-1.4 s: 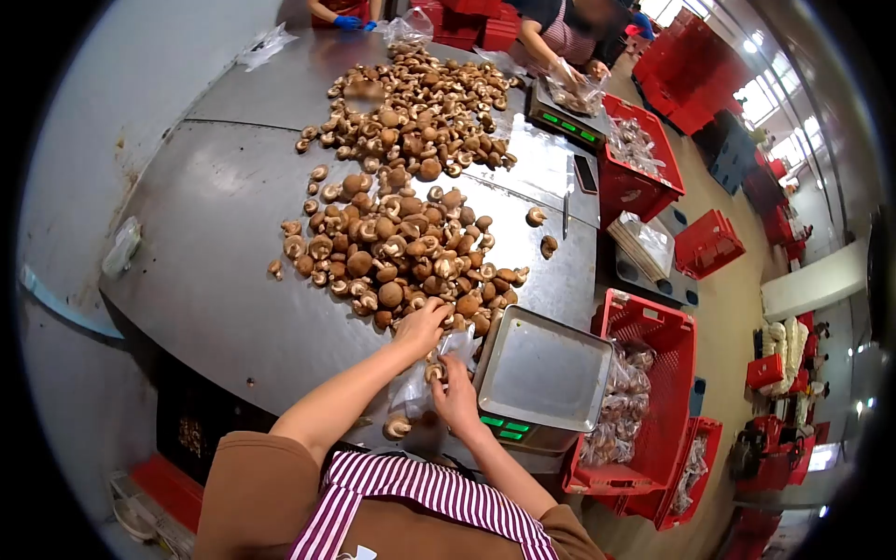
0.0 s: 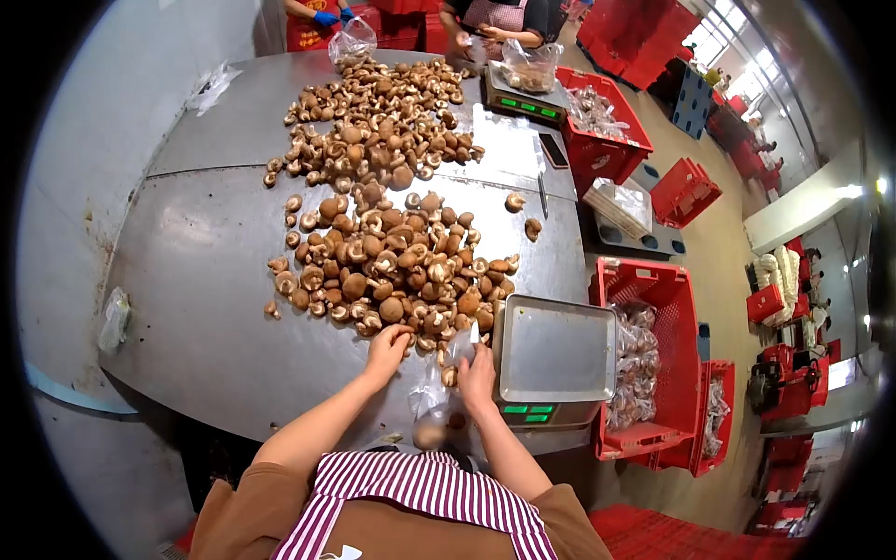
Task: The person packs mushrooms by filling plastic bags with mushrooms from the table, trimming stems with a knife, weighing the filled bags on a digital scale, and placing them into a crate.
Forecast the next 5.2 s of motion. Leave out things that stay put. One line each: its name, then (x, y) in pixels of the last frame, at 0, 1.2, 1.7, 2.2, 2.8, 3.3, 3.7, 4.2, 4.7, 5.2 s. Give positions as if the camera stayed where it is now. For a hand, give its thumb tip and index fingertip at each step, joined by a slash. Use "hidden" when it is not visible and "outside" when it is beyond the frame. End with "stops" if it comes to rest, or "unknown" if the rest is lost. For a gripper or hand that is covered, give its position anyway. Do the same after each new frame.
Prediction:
clear plastic bag: hidden (413, 373) (397, 377) (339, 369) (370, 380) (351, 375) (361, 388) (367, 391) (361, 393) (380, 382)
left hand: (409, 337)/(412, 332) (387, 371)/(390, 381) (393, 383)/(396, 383) (302, 363)/(306, 367) (366, 380)/(362, 393) (352, 374)/(354, 390) (313, 374)/(308, 394) (366, 389)/(364, 360) (309, 376)/(310, 371) (330, 389)/(331, 387)
right hand: (465, 360)/(480, 344) (401, 414)/(400, 407) (405, 393)/(405, 392) (464, 405)/(463, 403) (367, 408)/(373, 399) (359, 398)/(361, 392) (418, 351)/(415, 349) (365, 373)/(364, 363) (427, 372)/(410, 351) (425, 342)/(421, 336)

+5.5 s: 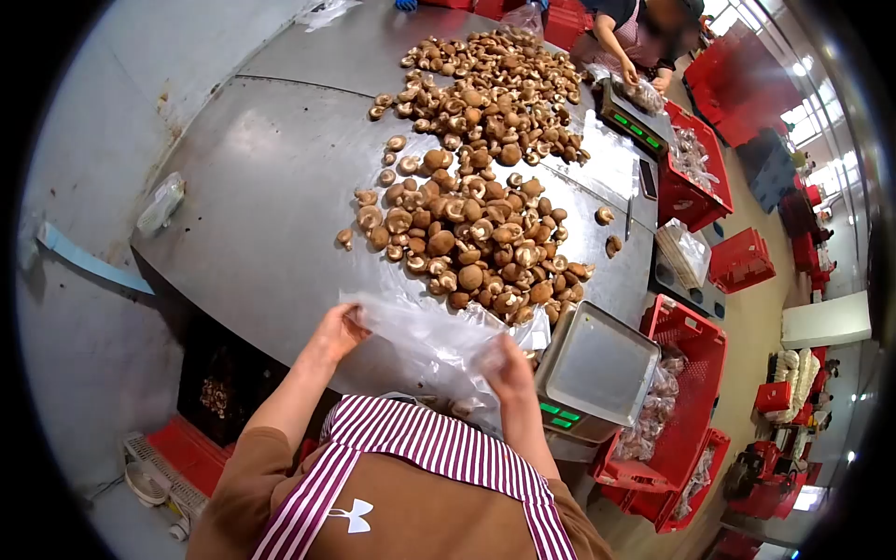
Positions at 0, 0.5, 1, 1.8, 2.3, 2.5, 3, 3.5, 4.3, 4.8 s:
clear plastic bag: (423, 343) (397, 318) (425, 279) (437, 269) (433, 300) (426, 307) (418, 329) (419, 334) (404, 331) (412, 330)
handful of brown mushrooms: hidden (445, 234) (445, 234) (475, 221) (449, 277) (434, 289) (425, 319) (413, 330) (406, 327) (418, 322)
left hand: (353, 297)/(361, 302) (341, 283)/(357, 281) (407, 202)/(414, 210) (469, 210)/(457, 212) (429, 264)/(437, 259) (400, 268)/(411, 270) (373, 310)/(386, 313) (352, 329)/(362, 333) (351, 344)/(365, 326) (372, 348)/(387, 345)
right hand: (505, 334)/(494, 342) (466, 304)/(450, 305) (503, 270)/(478, 275) (504, 228)/(498, 239) (472, 279)/(470, 273) (465, 299)/(469, 284) (447, 335)/(462, 300) (487, 332)/(475, 311) (390, 342)/(392, 337) (385, 349)/(390, 339)

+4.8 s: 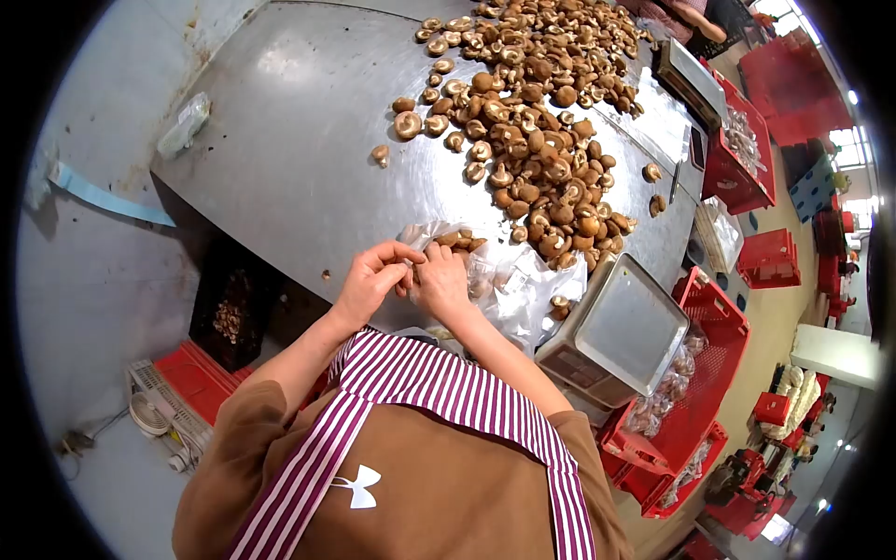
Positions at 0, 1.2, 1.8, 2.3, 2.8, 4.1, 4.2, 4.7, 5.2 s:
clear plastic bag: (445, 255) (462, 270) (446, 253) (440, 253) (445, 259) (451, 259) (449, 257) (457, 247) (454, 249)
handful of brown mushrooms: (455, 245) (460, 269) (449, 252) (445, 255) (448, 257) (452, 258) (449, 256) (458, 247) (458, 248)
large brown mushroom: hidden (534, 314) (481, 483) hidden hidden hidden hidden hidden hidden
pair of brown mushrooms: hidden hidden hidden hidden hidden (486, 160) (486, 160) (485, 156) (487, 188)
left hand: (403, 266)/(420, 264) (432, 254)/(439, 239) (389, 278)/(389, 267) (416, 297)/(398, 279) (415, 295)/(407, 286) (426, 250)/(423, 241) (423, 241)/(417, 232) (485, 183)/(492, 146) (480, 191)/(483, 183)
right hand: (414, 273)/(421, 262) (518, 327)/(548, 303) (479, 476)/(489, 484) (489, 463)/(492, 461) (500, 274)/(508, 250) (506, 278)/(494, 274) (504, 280)/(493, 276) (506, 275)/(494, 273) (511, 261)/(500, 264)

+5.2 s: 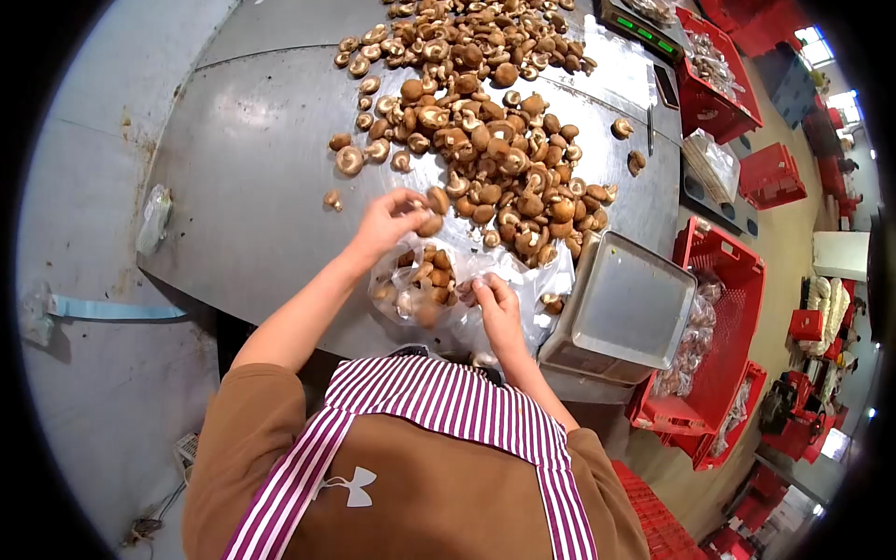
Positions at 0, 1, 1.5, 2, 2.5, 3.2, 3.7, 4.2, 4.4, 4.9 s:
clear plastic bag: (419, 283) (448, 294) (655, 325) (654, 333) (653, 334) (652, 323) (644, 325) (640, 323) (643, 320) (683, 344)
handful of brown mushrooms: (423, 280) (445, 287) (655, 319) (649, 330) (655, 331) (650, 324) (642, 324) (639, 322) (642, 321) (677, 350)
brown mushroom: hidden hidden hidden hidden hidden (653, 319) (645, 260) hidden hidden hidden
left hand: (425, 220)/(427, 209) (375, 293)/(363, 289) (627, 324)/(626, 321) (649, 359)/(660, 338) (676, 368)/(683, 360) (653, 324)/(658, 308) (639, 275)/(637, 252) (617, 322)/(587, 288) (621, 318)/(613, 320) (700, 355)/(696, 350)
right hand: (476, 283)/(466, 289) (566, 297)/(555, 285) (725, 355)/(725, 348) (694, 369)/(692, 357) (687, 356)/(684, 345) (703, 347)/(694, 344) (708, 345)/(699, 342) (704, 346)/(695, 342) (703, 338)/(694, 331) (716, 357)/(712, 342)

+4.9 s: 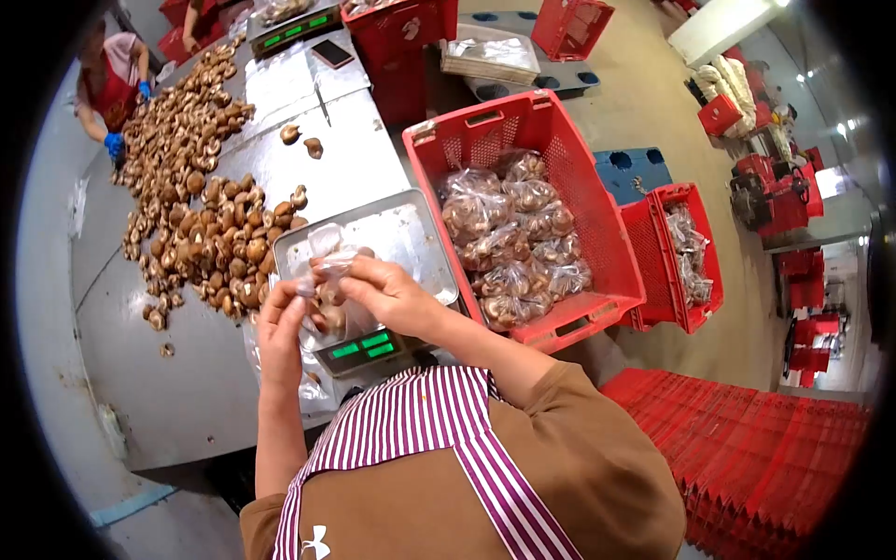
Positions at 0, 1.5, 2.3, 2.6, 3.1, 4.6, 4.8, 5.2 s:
clear plastic bag: (333, 291) (317, 283) (328, 282) (331, 279) (333, 247) (477, 197) stops
handful of brown mushrooms: (330, 302) (319, 292) (332, 292) (334, 291) (330, 253) (476, 199) stops
left hand: (300, 302)/(309, 296) (262, 240)/(270, 246) (295, 278)/(301, 265) (303, 279)/(310, 272) (389, 310)/(395, 274) (356, 320)/(360, 301) (342, 341)/(345, 325) (338, 361)/(340, 345)
right hand: (344, 281)/(324, 270) (347, 297)/(353, 296) (323, 244)/(307, 245) (332, 258)/(327, 266) (365, 269)/(362, 238) (452, 208)/(465, 182) (457, 234)/(462, 204) (525, 263)/(542, 254)

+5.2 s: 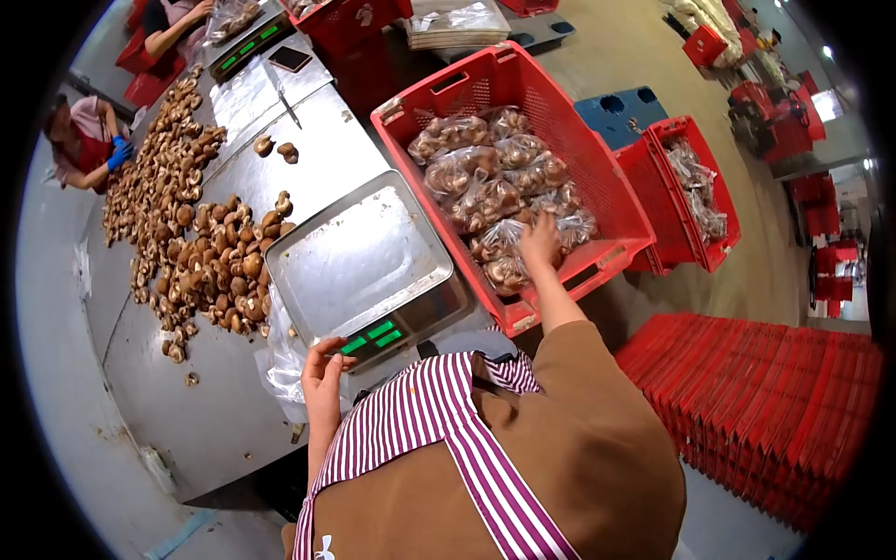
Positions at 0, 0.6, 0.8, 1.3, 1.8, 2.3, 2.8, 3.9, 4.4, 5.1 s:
clear plastic bag: hidden (278, 372) (278, 372) (254, 390) (242, 373) (242, 369) (230, 372) (236, 400) (237, 372) (209, 318)
left hand: (338, 357)/(339, 341) (323, 375)/(323, 362) (283, 388)/(279, 384) (244, 396)/(250, 391) (216, 380)/(221, 370) (247, 379)/(239, 365) (220, 390)/(222, 389) (231, 410)/(230, 408) (210, 389)/(214, 378) (173, 315)/(185, 308)
right hand: (523, 223)/(539, 211) (526, 207)/(531, 199) (395, 237)/(389, 230) (270, 404)/(257, 379) (255, 365)/(259, 364) (236, 367)/(241, 362) (232, 346)/(236, 346) (223, 374)/(221, 380) (250, 329)/(245, 335) (201, 272)/(216, 272)

